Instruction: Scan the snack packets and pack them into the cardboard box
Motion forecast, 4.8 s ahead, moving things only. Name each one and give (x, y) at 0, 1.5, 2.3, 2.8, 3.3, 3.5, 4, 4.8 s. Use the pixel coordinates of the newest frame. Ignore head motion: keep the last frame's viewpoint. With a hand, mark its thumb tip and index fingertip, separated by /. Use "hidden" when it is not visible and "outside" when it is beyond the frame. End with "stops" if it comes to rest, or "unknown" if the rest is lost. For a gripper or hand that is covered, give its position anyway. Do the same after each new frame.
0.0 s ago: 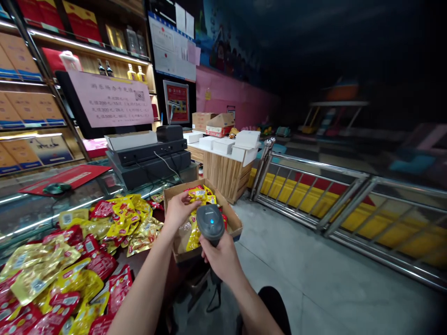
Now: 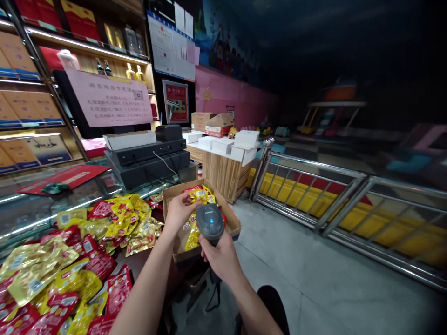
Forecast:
handheld barcode scanner: (210, 223) (217, 218) (177, 226) (167, 228) (190, 222) (212, 217) (222, 217) (214, 216)
gold foil snack packet: (142, 239) (142, 239) (142, 239) (145, 237) (148, 215) (188, 202) (202, 191) (203, 188)
left hand: (201, 202)/(196, 200) (206, 205)/(204, 205) (150, 217)/(147, 209) (142, 248)/(144, 233) (150, 211)/(156, 208) (182, 208)/(192, 196) (204, 195)/(194, 180) (205, 191)/(198, 184)
right hand: (198, 237)/(202, 236) (204, 231)/(209, 232) (164, 241)/(170, 242) (154, 243)/(160, 243) (177, 235)/(184, 236) (200, 228)/(204, 230) (211, 226)/(214, 224) (204, 226)/(208, 226)

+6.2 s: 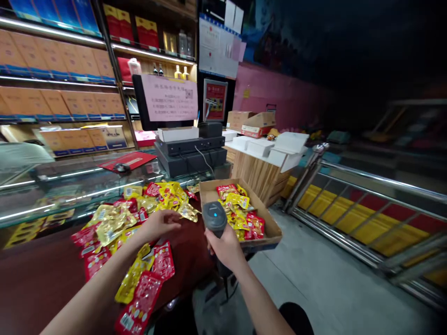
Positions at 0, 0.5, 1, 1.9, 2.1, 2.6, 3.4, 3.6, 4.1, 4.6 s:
handheld barcode scanner: (214, 219) (206, 223) (233, 230) (246, 214) (247, 211) (252, 211) (248, 209) (247, 208) (225, 218) (218, 224)
red snack packet: (163, 262) (171, 251) (191, 221) (221, 192) (234, 191) (231, 191) (231, 190) (213, 205) stops
red snack packet: (141, 302) (151, 292) (185, 241) (196, 241) (196, 241) (196, 241) (196, 241) (196, 241) (196, 241) (187, 240)
left hand: (182, 226)/(183, 219) (175, 259)/(181, 239) (195, 218)/(182, 211) (226, 194)/(219, 187) (242, 202)/(236, 194) (246, 203)/(242, 196) (244, 200)/(239, 195) (239, 196)/(233, 189) (196, 224)/(195, 217) (186, 241)/(188, 230)
right hand: (205, 230)/(208, 230) (195, 234)/(198, 235) (218, 239)/(222, 247) (235, 222)/(239, 225) (236, 217)/(239, 220) (240, 219)/(243, 222) unknown

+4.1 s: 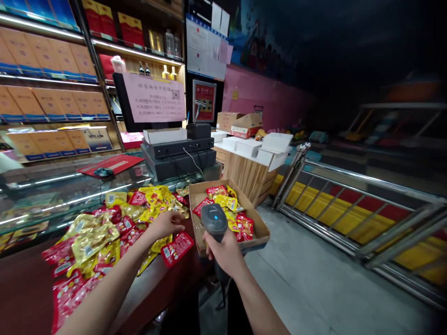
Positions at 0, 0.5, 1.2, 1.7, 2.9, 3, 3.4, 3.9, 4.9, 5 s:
handheld barcode scanner: (214, 221) (207, 228) (227, 222) (243, 221) (225, 221) (223, 221) (213, 224) (211, 225) (238, 212) (240, 211)
red snack packet: (177, 248) (175, 247) (217, 192) (239, 190) (225, 201) stops
yellow snack packet: (161, 242) (161, 242) (161, 242) (161, 242) (161, 242) (161, 242) (161, 242) (163, 237) (228, 191) (232, 190)
left hand: (185, 228)/(184, 222) (175, 248)/(177, 236) (222, 195)/(214, 195) (246, 191)/(236, 191) (217, 190)/(212, 188) (207, 194)/(203, 191) (171, 215)/(168, 216) (166, 235)/(162, 220) (231, 199)/(222, 189) (234, 200)/(226, 189)
right hand: (203, 233)/(206, 235) (195, 240)/(199, 242) (217, 234)/(219, 232) (230, 232)/(235, 230) unknown

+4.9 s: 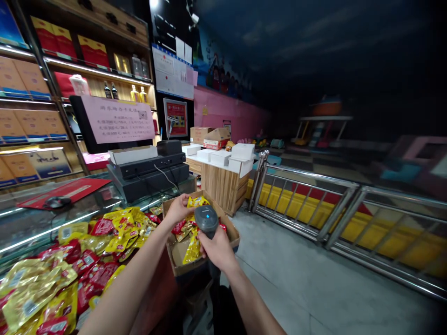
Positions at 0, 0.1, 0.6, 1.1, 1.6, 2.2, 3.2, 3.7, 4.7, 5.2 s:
handheld barcode scanner: (206, 221) (209, 219) (211, 217) (211, 218) (202, 222) (186, 236) (204, 226) (215, 216) (215, 215) (206, 216)
yellow snack packet: (197, 202) (200, 201) (200, 200) (201, 201) (190, 214) hidden hidden hidden hidden hidden
yellow snack packet: (122, 218) (122, 218) (122, 218) (122, 218) (122, 218) (119, 217) (177, 201) (206, 199) (207, 199) (186, 221)
left hand: (200, 210)/(192, 201) (204, 210)/(197, 201) (203, 211)/(201, 202) (203, 211)/(200, 200) (188, 211)/(184, 203) (137, 228)/(133, 219) (183, 208)/(178, 202) (209, 210)/(205, 207) (209, 208)/(206, 207) (196, 207)/(195, 201)

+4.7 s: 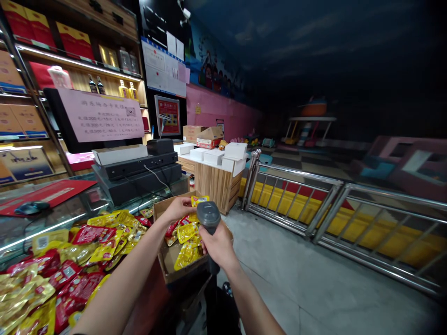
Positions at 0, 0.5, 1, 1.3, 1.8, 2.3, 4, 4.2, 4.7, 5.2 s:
handheld barcode scanner: (208, 217) (198, 219) (176, 229) (171, 230) (178, 229) hidden hidden (185, 226) (179, 244) (198, 238)
yellow snack packet: (199, 202) (176, 228) (176, 228) (176, 228) (176, 228) (176, 228) (176, 228) hidden hidden hidden
red snack packet: (94, 234) (94, 234) (94, 234) (84, 235) (113, 221) (189, 203) (179, 212) stops
yellow snack packet: hidden hidden hidden hidden hidden hidden hidden (108, 241) (114, 240) (136, 217)
left hand: (202, 210)/(198, 209) (189, 209)/(187, 203) (123, 222)/(128, 217) (98, 231)/(107, 227) (114, 224)/(113, 219) (195, 211)/(187, 204) (181, 209)/(176, 200) (157, 216)/(153, 210) (122, 243)/(115, 239) (139, 220)/(139, 221)
right hand: (198, 227)/(202, 225) (188, 230)/(191, 227) (166, 242)/(168, 243) (161, 244)/(164, 244) (168, 243)/(170, 245) unknown

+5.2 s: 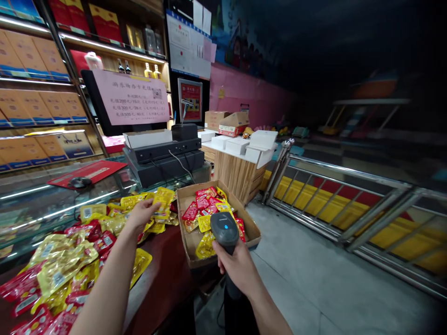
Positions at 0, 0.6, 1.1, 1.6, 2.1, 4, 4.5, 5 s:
yellow snack packet: (163, 202) (213, 198) (214, 197) (216, 195) (220, 210) stops
gold foil snack packet: (170, 219) (170, 219) (170, 219) (170, 219) (169, 216) (218, 192) (217, 195) (201, 218)
left hand: (165, 204)/(164, 205) (218, 201)/(213, 198) (219, 200)/(215, 197) (221, 198)/(218, 195) (170, 211)/(175, 203) (222, 197)/(216, 190) (222, 196)/(216, 189) (188, 186)/(186, 182)
right hand: (211, 241)/(216, 245) (216, 245)/(221, 245) (215, 243)/(220, 243) (215, 240)/(221, 240) (211, 238)/(217, 241) (210, 231)/(212, 232) unknown

